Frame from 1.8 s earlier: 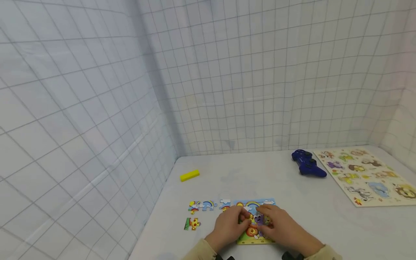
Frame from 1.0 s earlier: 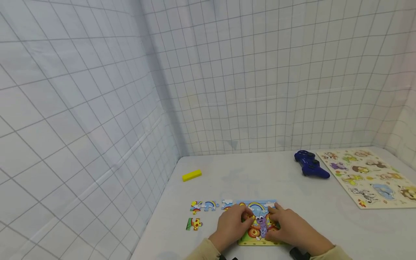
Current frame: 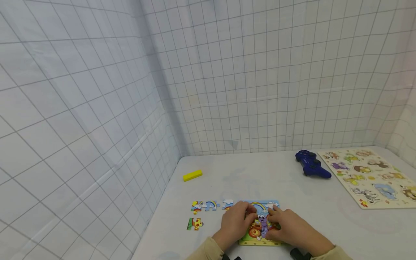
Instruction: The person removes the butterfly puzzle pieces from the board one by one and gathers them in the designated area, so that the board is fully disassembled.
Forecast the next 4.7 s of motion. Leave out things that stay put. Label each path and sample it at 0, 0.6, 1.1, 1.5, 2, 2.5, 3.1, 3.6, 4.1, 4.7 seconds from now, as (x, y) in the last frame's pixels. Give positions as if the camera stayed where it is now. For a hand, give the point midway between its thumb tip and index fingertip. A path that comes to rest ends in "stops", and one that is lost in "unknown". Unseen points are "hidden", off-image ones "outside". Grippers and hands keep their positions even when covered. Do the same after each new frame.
purple butterfly head puzzle piece: (262, 220) (262, 219) (260, 214) (242, 215) (216, 222) (213, 225) stops
left hand: (250, 213) (252, 213) (248, 209) (231, 206) (206, 215) (203, 218) stops

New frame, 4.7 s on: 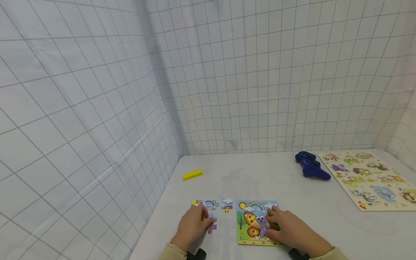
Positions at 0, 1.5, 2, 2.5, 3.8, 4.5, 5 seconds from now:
yellow butterfly wing puzzle piece: hidden hidden (273, 218) (272, 218) (272, 219) (248, 214) (228, 217)
left hand: (204, 219) (258, 220) (259, 220) (259, 220) (260, 216) (236, 212) (219, 216)
right hand: (256, 227) (257, 228) (264, 217) stops

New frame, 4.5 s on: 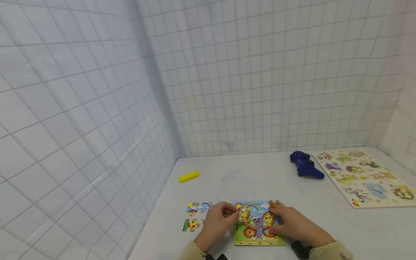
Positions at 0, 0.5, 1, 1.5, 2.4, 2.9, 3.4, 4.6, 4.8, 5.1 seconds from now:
yellow butterfly wing puzzle piece: (244, 214) (224, 219) (226, 221) (226, 221) hidden hidden hidden hidden hidden hidden
left hand: (231, 212) (215, 217) (216, 217) (216, 217) (237, 233) (237, 237) (237, 237) (235, 233) stops
right hand: (260, 219) (260, 219) (259, 219) (259, 219) (260, 219) (256, 217) (240, 238) (243, 235) stops

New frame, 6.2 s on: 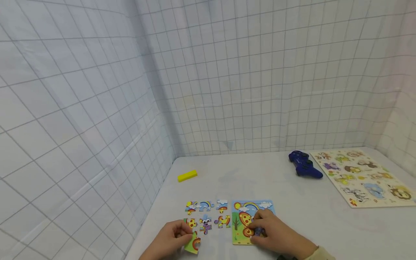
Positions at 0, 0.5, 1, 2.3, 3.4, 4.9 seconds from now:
green corner puzzle piece with orange arc: (193, 244) (185, 245) stops
left hand: (187, 234) (177, 238) (177, 238) (176, 237) (239, 229) (243, 233)
right hand: (241, 233) (240, 233) (240, 233) (240, 237) (242, 236) (255, 236)

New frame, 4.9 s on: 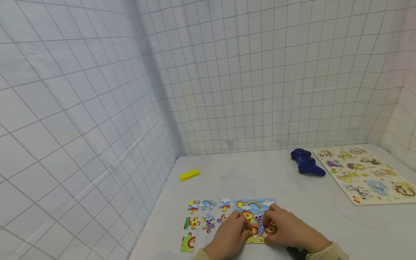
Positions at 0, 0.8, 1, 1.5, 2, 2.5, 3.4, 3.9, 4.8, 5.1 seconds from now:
purple butterfly body puzzle piece: (259, 232) (260, 231) (261, 231) (260, 231) (260, 229) (244, 215) (202, 226) (207, 237) stops
left hand: (246, 231) (245, 229) (245, 228) (247, 227) (248, 224) (230, 208) (195, 221) (199, 233) stops

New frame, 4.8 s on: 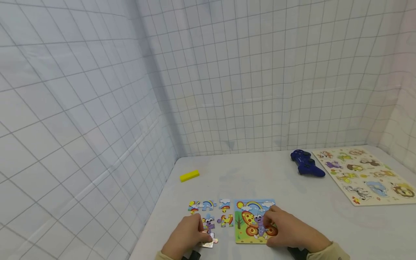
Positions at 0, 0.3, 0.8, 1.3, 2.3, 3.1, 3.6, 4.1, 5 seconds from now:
left hand: (201, 235) (201, 234) (206, 231) (255, 229) (259, 227) (260, 226) (260, 226) (261, 224) (265, 224)
right hand: (259, 236) (259, 236) (259, 236) (260, 235) (261, 217) (265, 223) stops

